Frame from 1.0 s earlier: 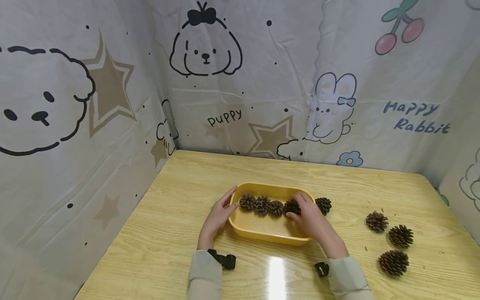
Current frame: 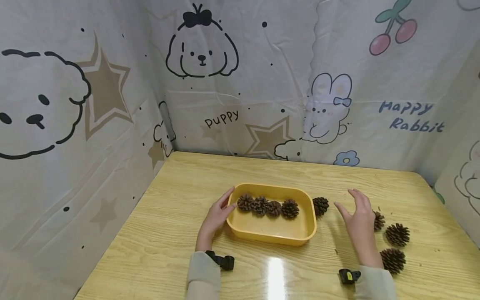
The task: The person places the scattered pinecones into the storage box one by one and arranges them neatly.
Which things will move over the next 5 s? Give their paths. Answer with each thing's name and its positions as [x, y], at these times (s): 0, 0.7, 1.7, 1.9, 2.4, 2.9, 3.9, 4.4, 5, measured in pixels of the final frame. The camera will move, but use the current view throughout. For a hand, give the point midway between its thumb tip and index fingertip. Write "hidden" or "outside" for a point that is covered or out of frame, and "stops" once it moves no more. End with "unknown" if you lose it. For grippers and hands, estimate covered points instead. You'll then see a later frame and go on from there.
small brown pinecone: [377, 221] [377, 221] [374, 221] [374, 221] [365, 212] [344, 205] [288, 206] [262, 211] [248, 219]
right hand: [339, 196] [365, 202] [368, 213] [368, 212] [359, 206] [337, 199] [279, 202] [256, 209] [241, 217]

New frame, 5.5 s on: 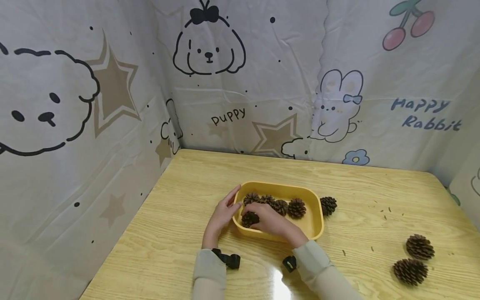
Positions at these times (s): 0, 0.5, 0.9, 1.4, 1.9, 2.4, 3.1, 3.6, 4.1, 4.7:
dark brown pinecone: [328, 206] [328, 206] [328, 206] [328, 206] [328, 206] [328, 206] [328, 206] [329, 206] [335, 203] [332, 196]
right hand: [245, 219] [245, 218] [245, 216] [255, 210] [288, 191] [323, 183] [332, 190] [324, 196] [333, 193] [331, 188]

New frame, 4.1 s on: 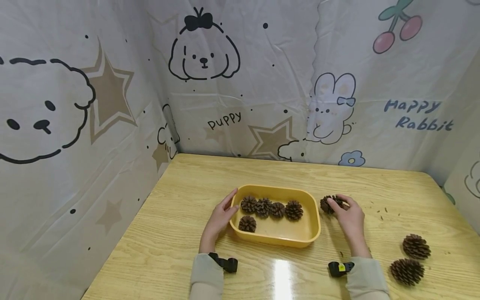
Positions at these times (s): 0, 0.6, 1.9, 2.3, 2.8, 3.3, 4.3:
dark brown pinecone: [331, 204] [328, 197] [274, 217] [268, 221] [262, 221] [262, 220] [262, 227]
right hand: [329, 195] [326, 190] [268, 214] [261, 221] [254, 223] [256, 219] [262, 220]

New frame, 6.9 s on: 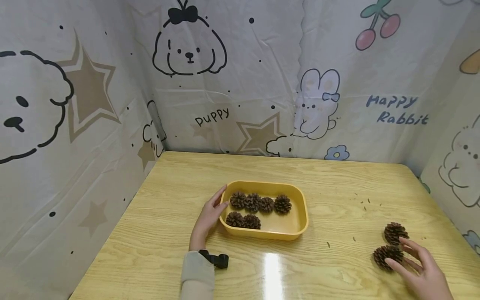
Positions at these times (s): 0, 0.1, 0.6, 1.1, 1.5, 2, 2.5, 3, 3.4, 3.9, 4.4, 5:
large oval pinecone: [388, 257] [388, 257] [387, 256] [384, 249] [372, 237] [348, 225] [332, 217] [311, 212] [291, 212] [275, 216] [268, 218] [267, 219]
right hand: [389, 239] [388, 241] [384, 244] [381, 239] [367, 229] [346, 220] [330, 214] [309, 208] [289, 209] [270, 216] [262, 218] [262, 217]

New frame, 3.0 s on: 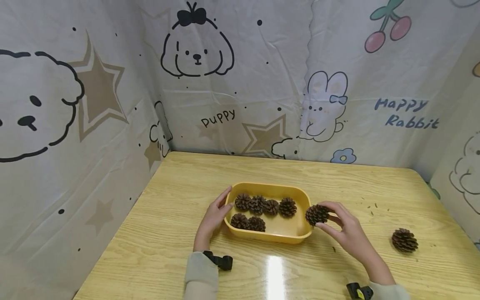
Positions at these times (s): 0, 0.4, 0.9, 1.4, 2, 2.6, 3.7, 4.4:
large oval pinecone: [317, 215] [297, 215] [280, 218] [273, 220] [272, 221] [278, 221] stops
right hand: [315, 212] [294, 212] [275, 218] [267, 220] [267, 219] [274, 217] [329, 207] [378, 217]

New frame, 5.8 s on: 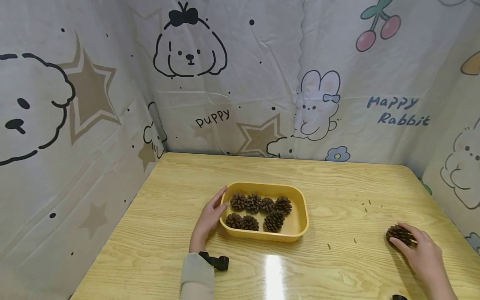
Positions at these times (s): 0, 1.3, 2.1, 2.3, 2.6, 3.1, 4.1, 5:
plump brown pinecone: [399, 236] [357, 215] [320, 208] [314, 207] [305, 208] [297, 212] [288, 220] [284, 221]
right hand: [390, 224] [351, 209] [317, 204] [312, 204] [301, 205] [291, 210] [283, 220] [281, 219]

